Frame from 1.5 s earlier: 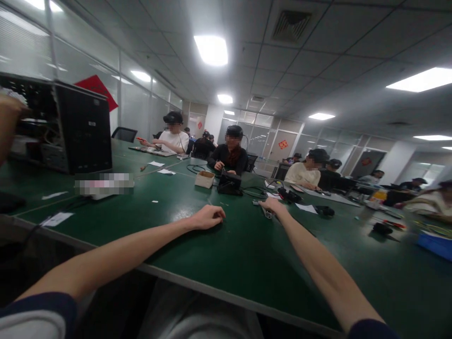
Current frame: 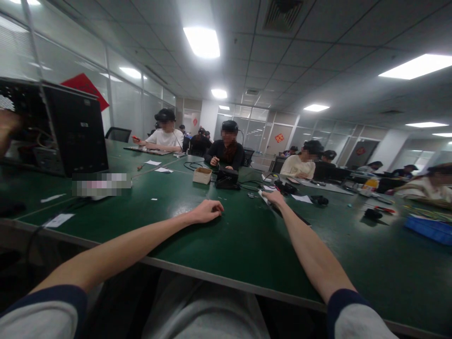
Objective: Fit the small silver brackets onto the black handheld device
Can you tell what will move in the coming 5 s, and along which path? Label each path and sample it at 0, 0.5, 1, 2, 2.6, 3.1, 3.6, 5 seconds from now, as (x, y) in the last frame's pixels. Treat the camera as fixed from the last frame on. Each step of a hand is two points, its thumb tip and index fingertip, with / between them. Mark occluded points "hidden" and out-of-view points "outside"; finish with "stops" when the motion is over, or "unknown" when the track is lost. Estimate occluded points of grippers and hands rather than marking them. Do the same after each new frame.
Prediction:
black and white stapler-like device: (264, 197) (266, 196) (268, 196) (263, 192) (221, 218) (220, 217) (224, 220) (214, 217)
bunch of small silver brackets: (251, 195) (251, 195) (251, 195) (251, 195) (251, 195) (251, 195) hidden (237, 206)
left hand: (219, 214)/(223, 213) (219, 213)/(223, 213) (219, 213)/(223, 213) (220, 210)/(223, 208) (216, 203)/(217, 203) (214, 205)/(218, 206) (216, 208)/(222, 209) (219, 206)/(222, 208)

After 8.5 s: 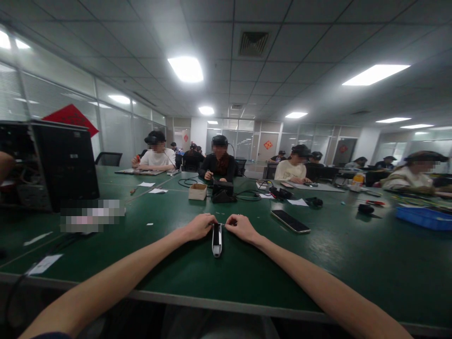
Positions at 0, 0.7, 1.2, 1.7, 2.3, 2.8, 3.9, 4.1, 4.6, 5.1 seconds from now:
black and white stapler-like device: (217, 239) (219, 239) (225, 240) stops
right hand: (226, 226)/(227, 226) (225, 225)/(226, 225) (244, 211)/(241, 209) unknown

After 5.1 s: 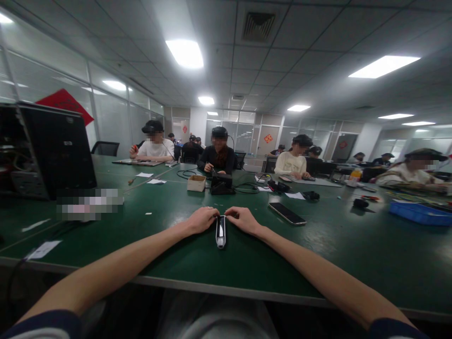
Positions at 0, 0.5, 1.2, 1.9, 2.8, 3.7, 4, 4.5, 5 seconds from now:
right hand: (228, 218)/(225, 216) (243, 205)/(239, 204) (239, 210)/(242, 211) (233, 218)/(228, 217) (228, 219)/(226, 215) (233, 209)/(235, 208) (232, 208)/(233, 208) (243, 201)/(244, 201) (243, 208)/(241, 208)

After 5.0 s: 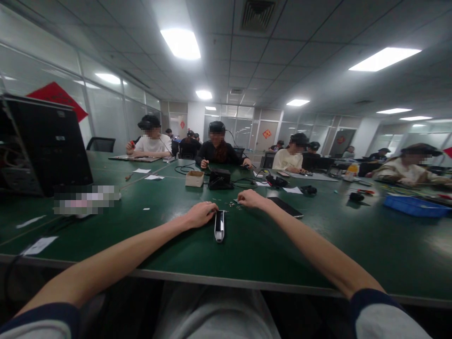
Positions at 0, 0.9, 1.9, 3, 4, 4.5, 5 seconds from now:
right hand: (240, 203)/(239, 202) (231, 211)/(228, 212) (228, 213)/(226, 213) (228, 214)/(227, 213) (239, 206)/(238, 207) (236, 205)/(232, 206) (234, 212)/(236, 210)

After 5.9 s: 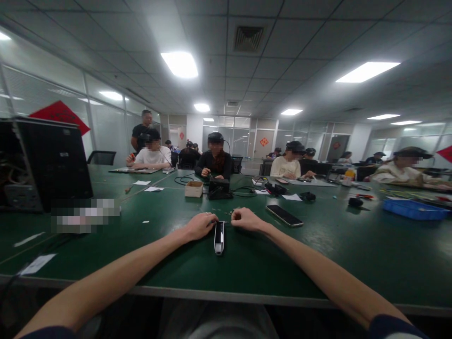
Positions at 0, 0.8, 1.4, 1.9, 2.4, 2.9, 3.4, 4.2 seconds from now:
right hand: (232, 224)/(233, 225) (227, 227)/(226, 221) (241, 218)/(239, 218) (240, 217)/(238, 220) (242, 217)/(240, 218) (224, 217)/(221, 219) (231, 214)/(230, 215) (237, 217)/(236, 217)

